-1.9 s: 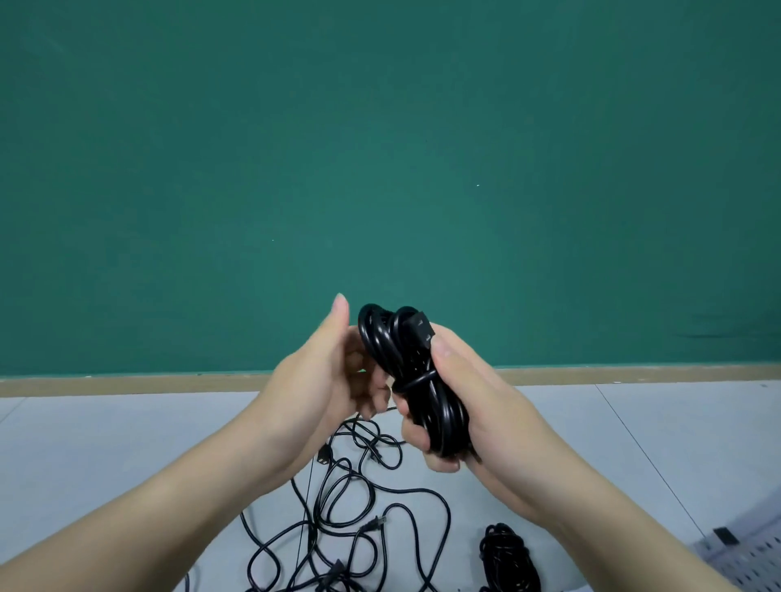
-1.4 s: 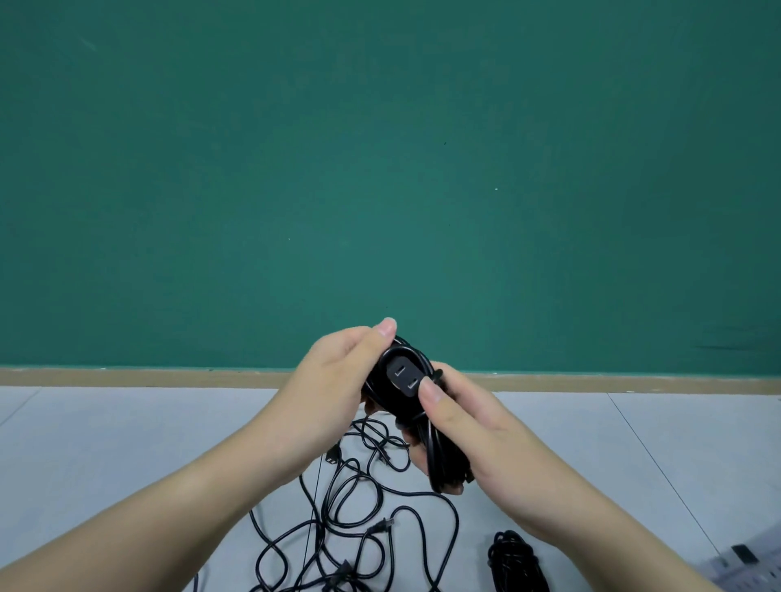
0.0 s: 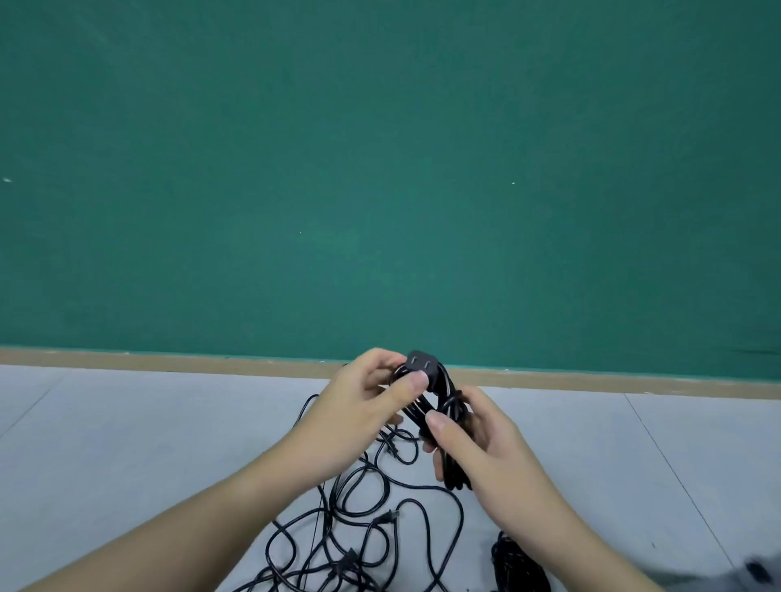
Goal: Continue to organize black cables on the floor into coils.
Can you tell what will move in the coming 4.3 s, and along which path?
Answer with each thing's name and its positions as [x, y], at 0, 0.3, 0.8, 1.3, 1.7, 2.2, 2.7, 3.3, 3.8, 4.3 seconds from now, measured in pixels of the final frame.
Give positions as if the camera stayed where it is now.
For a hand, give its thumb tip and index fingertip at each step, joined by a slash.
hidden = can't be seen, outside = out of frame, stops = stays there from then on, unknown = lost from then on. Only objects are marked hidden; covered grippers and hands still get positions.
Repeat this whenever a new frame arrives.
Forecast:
bundled black extension cord: [437, 413] [484, 431] [500, 502] [479, 546] [471, 546] [493, 529] [464, 510] [474, 532] stops
long black two-prong extension cord: [356, 537] [356, 537] [356, 537] [356, 537] [356, 537] [356, 537] [385, 542] [368, 557] [363, 578] outside
left hand: [429, 380]/[419, 370] [469, 396]/[463, 396] [487, 492]/[490, 485] [465, 535]/[457, 536] [457, 540]/[457, 533] [470, 545]/[488, 530] [379, 517]/[379, 496] [382, 503]/[375, 492] [389, 341]/[407, 376] [413, 398]/[385, 453]
right hand: [428, 413]/[422, 405] [479, 420]/[464, 407] [497, 501]/[491, 496] [472, 531]/[473, 541] [475, 542]/[472, 540] [502, 537]/[494, 534] [465, 518]/[456, 515] [433, 521]/[426, 513] [414, 382]/[426, 416] [442, 402]/[460, 312]

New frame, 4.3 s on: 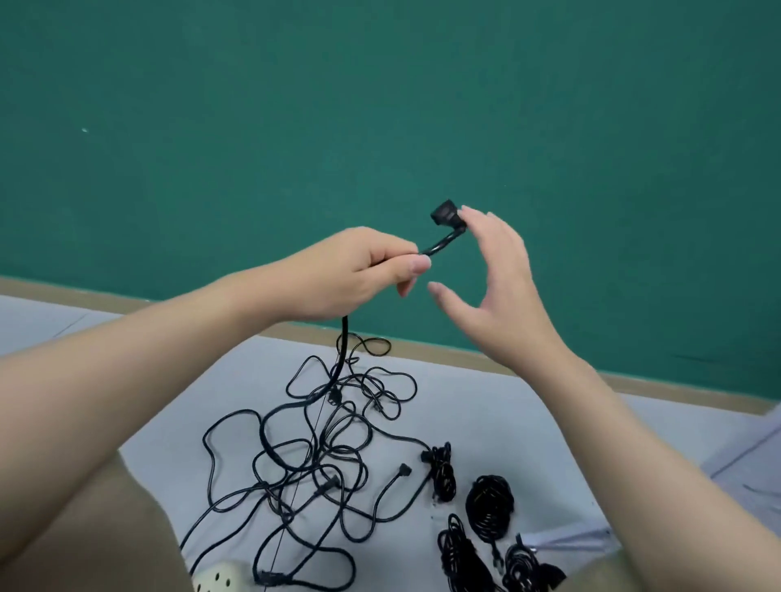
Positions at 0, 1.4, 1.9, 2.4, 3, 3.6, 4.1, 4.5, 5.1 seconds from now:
long black two-prong extension cord: [342, 354] [392, 297] [413, 310] [427, 299] [422, 307] [419, 301] [463, 278] [444, 294] [437, 297]
left hand: [423, 256]/[401, 293] [415, 291]/[411, 299] [428, 330]/[410, 325] [408, 321]/[396, 358] [429, 322]/[416, 321] [413, 274]/[385, 312] [441, 329]/[429, 384] [429, 314]/[411, 340] [425, 340]/[378, 352]
right hand: [436, 283]/[453, 232] [420, 301]/[419, 331] [414, 293]/[393, 345] [453, 266]/[438, 308] [438, 281]/[403, 317] [424, 279]/[393, 335] [496, 250]/[462, 274] [459, 277]/[413, 304] [465, 279]/[425, 305]

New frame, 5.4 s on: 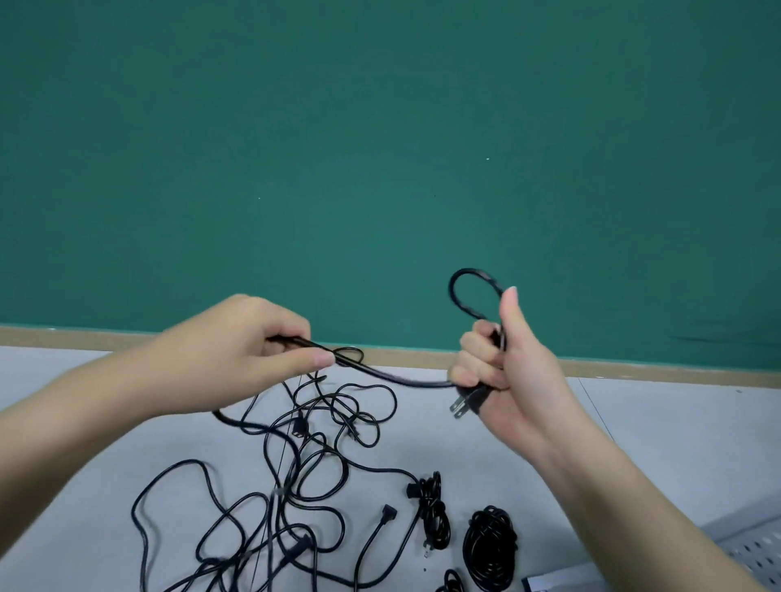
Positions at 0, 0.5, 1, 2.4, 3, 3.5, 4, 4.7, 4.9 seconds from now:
long black two-prong extension cord: [464, 360] [389, 394] [369, 432] [464, 368] [458, 355] [528, 349] [416, 430] [455, 368] [448, 370]
left hand: [337, 353]/[281, 370] [377, 336]/[342, 355] [378, 372]/[320, 378] [360, 329]/[344, 372] [417, 384]/[380, 445] [383, 392]/[315, 393] [413, 392]/[357, 402] [345, 315]/[346, 362] [362, 322]/[362, 374]
right hand: [509, 285]/[489, 330] [374, 374]/[359, 379] [334, 444]/[308, 447] [443, 331]/[434, 348] [431, 321]/[423, 353] [520, 289]/[508, 317] [375, 395]/[359, 424] [425, 340]/[419, 345] [419, 343]/[394, 350]

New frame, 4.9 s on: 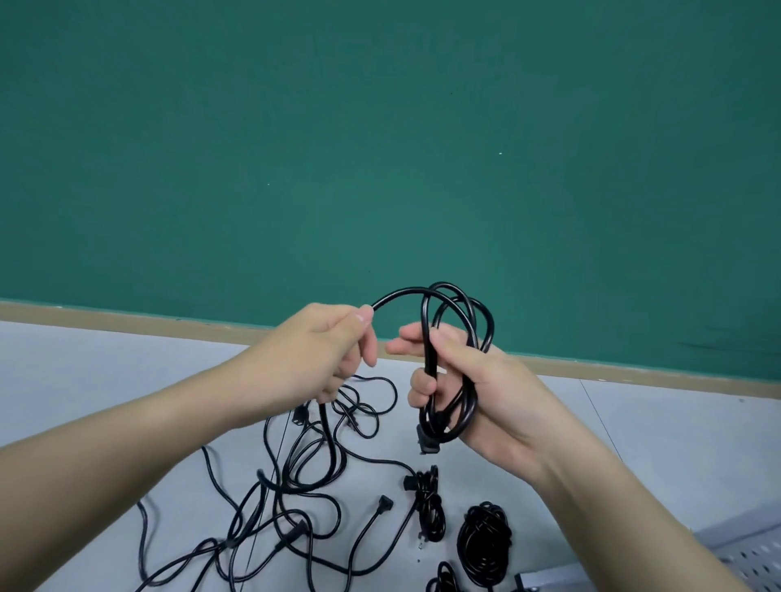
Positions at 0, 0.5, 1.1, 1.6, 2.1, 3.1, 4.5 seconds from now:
long black two-prong extension cord: [451, 361] [462, 349] [537, 344] [409, 428] [449, 373] [538, 332] [449, 397]
left hand: [367, 310]/[365, 362] [428, 348]/[396, 432] [411, 377]/[366, 400] [454, 418]/[392, 412] [351, 280]/[299, 318] [410, 378]/[348, 395] [405, 311]/[362, 361]
right hand: [424, 333]/[398, 339] [433, 312]/[423, 332] [492, 296]/[502, 326] [361, 461]/[346, 435] [409, 356]/[402, 357] [509, 290]/[525, 305] [414, 417]/[402, 395]

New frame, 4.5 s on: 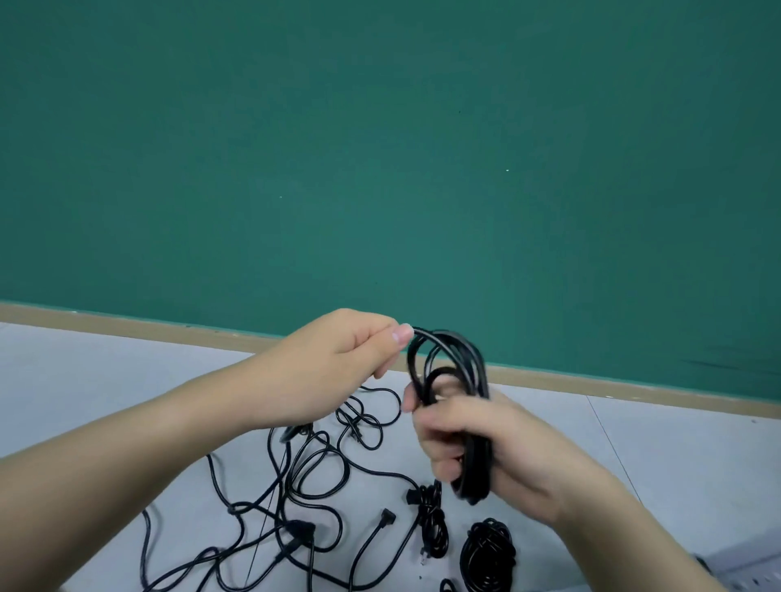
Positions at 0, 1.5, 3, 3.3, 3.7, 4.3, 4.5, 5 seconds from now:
long black two-prong extension cord: [455, 409] [512, 361] [526, 356] [463, 383] [448, 401] [463, 388] [457, 392] [472, 382]
left hand: [414, 323]/[370, 371] [402, 366]/[353, 384] [394, 374]/[339, 386] [415, 373]/[371, 389] [419, 351]/[336, 362] [405, 368]/[381, 407] [398, 420]/[355, 442] [402, 450]/[388, 456]
right hand: [420, 427]/[409, 406] [477, 340]/[462, 338] [485, 322]/[500, 329] [410, 395]/[411, 364] [422, 446]/[396, 389] [422, 377]/[405, 371] [422, 403]/[395, 381] [443, 377]/[442, 340]

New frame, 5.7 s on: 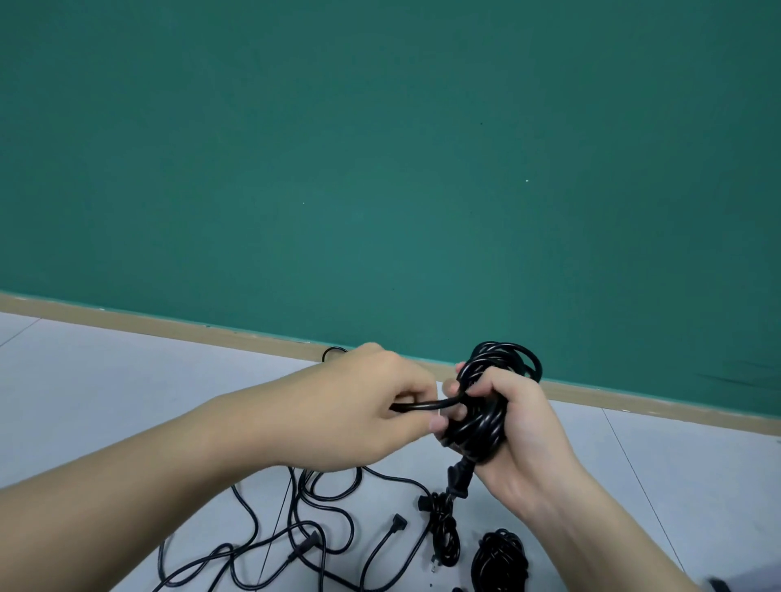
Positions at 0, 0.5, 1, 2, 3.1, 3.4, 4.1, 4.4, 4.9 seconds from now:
long black two-prong extension cord: [489, 402] [545, 373] [489, 383] [488, 388] [478, 385] [480, 390] [466, 389] [455, 405] [438, 411]
left hand: [446, 415]/[400, 428] [442, 402]/[427, 408] [458, 352]/[451, 369] [448, 379]/[425, 381] [452, 397]/[458, 405] [464, 406]/[475, 397] [461, 382]/[462, 356] [469, 401]/[459, 365] [450, 429]/[448, 402]
right hand: [459, 391]/[456, 375] [513, 331]/[530, 339] [466, 331]/[433, 341] [455, 410]/[426, 355] [428, 388]/[418, 345] [436, 388]/[421, 357] [453, 391]/[420, 371] [435, 401]/[413, 393] [422, 401]/[394, 404]

